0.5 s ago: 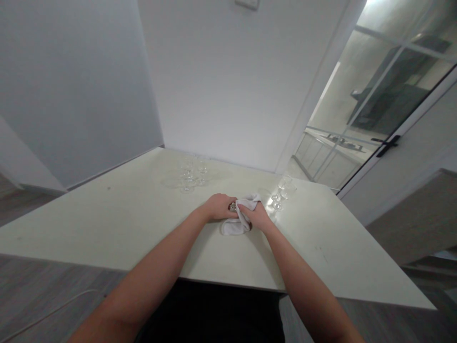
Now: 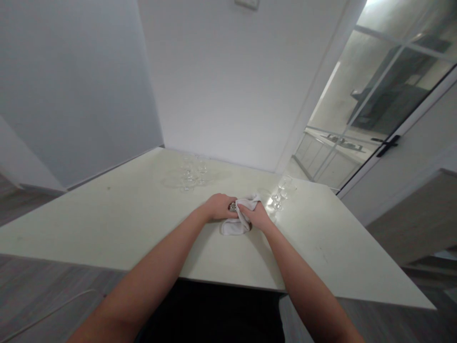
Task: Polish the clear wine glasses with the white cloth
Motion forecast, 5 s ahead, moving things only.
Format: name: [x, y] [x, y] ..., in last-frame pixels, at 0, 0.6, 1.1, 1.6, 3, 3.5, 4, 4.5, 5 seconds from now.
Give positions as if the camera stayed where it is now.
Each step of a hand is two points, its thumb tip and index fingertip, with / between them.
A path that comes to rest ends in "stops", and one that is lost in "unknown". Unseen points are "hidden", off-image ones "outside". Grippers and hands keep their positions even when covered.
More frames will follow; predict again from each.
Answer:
left hand: [240, 216]/[234, 208] [241, 216]/[234, 209] [240, 216]/[234, 208] [240, 216]/[234, 208] [240, 216]/[234, 208] [240, 216]/[234, 209] [245, 204]/[240, 208] [246, 201]/[238, 210] [244, 198]/[242, 207]
right hand: [240, 207]/[242, 203] [239, 206]/[242, 203] [239, 206]/[242, 203] [239, 206]/[242, 203] [239, 206]/[242, 203] [239, 206]/[240, 204] [249, 196]/[250, 193] stops

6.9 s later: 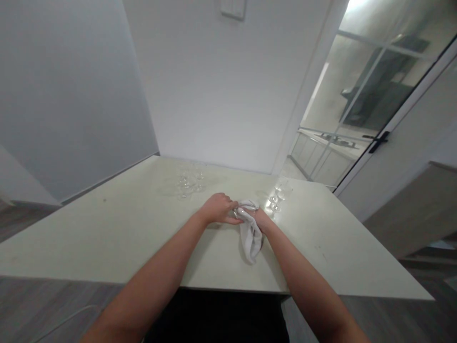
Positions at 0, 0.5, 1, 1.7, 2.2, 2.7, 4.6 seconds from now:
white cloth: [249, 232] [240, 214] [248, 200] [249, 188] [252, 190] [250, 196] hidden
clear wine glass: [239, 211] [240, 202] [237, 201] [243, 198] [243, 197] [226, 189] hidden
left hand: [241, 222]/[233, 211] [242, 210]/[231, 207] [240, 207]/[229, 205] [239, 193]/[246, 194] [246, 199]/[245, 196] [222, 179]/[221, 176] [258, 190]/[253, 186]
right hand: [240, 209]/[238, 209] [253, 195]/[246, 195] [247, 197]/[241, 196] [240, 204]/[238, 195] [244, 204]/[242, 198] [252, 195]/[249, 206] unknown

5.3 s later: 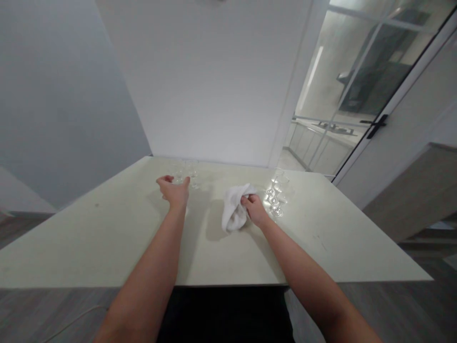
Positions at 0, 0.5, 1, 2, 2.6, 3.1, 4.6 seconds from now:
white cloth: [235, 208] [244, 211] [245, 208] [247, 203] [242, 204] stops
clear wine glass: [176, 188] [230, 198] [239, 198] [237, 200] [237, 202] [237, 204] [236, 200]
left hand: [189, 178]/[168, 177] [234, 205]/[238, 185] [238, 203]/[236, 189] [238, 210]/[233, 195] [238, 211]/[234, 206] [239, 213]/[234, 206] [237, 205]/[235, 201]

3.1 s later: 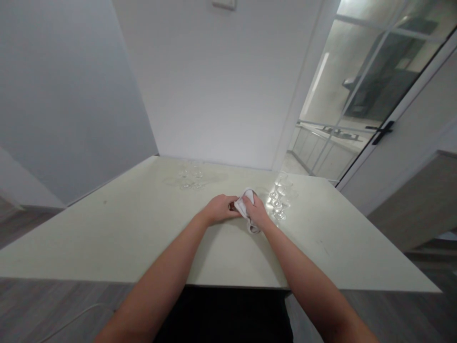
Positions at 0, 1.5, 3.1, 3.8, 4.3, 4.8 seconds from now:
white cloth: [247, 207] [247, 205] [249, 217] [249, 214] [247, 212] [245, 212]
clear wine glass: [241, 205] [239, 201] [239, 204] [239, 204] [239, 204] [232, 186]
left hand: [242, 214]/[237, 208] [240, 206]/[239, 203] [238, 211]/[233, 202] [238, 209]/[232, 203] [238, 206]/[232, 202] [231, 184]/[234, 190]
right hand: [244, 197]/[243, 198] [240, 200]/[246, 193] [237, 212]/[239, 214] [238, 211]/[239, 215] [239, 206]/[241, 209] unknown

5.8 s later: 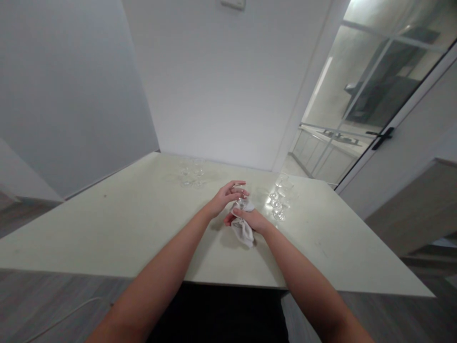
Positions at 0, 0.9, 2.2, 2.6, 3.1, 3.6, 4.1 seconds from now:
clear wine glass: [241, 204] [241, 204] [230, 186] [229, 189] [238, 191] [237, 193] [239, 195]
left hand: [243, 195]/[246, 185] [242, 197]/[245, 187] [240, 189]/[231, 171] [240, 187]/[229, 170] [246, 195]/[239, 179] [245, 197]/[238, 184] [243, 200]/[240, 191]

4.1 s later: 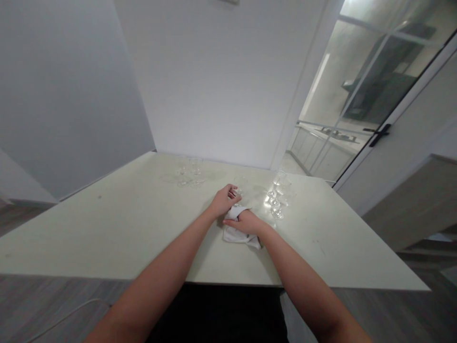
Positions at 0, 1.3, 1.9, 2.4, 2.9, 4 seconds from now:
white cloth: [240, 230] [242, 238] [242, 240] [243, 239] [238, 232] [238, 234]
clear wine glass: [236, 194] [261, 188] stops
left hand: [241, 199]/[238, 190] [252, 215]/[252, 204] [259, 211]/[259, 197] [261, 210]/[261, 197] [234, 186]/[233, 180] [208, 182]/[194, 177]
right hand: [225, 223]/[224, 216] [227, 237]/[228, 233] [226, 236]/[227, 236] [225, 235]/[226, 236] [229, 207]/[226, 221] [228, 209]/[227, 223]

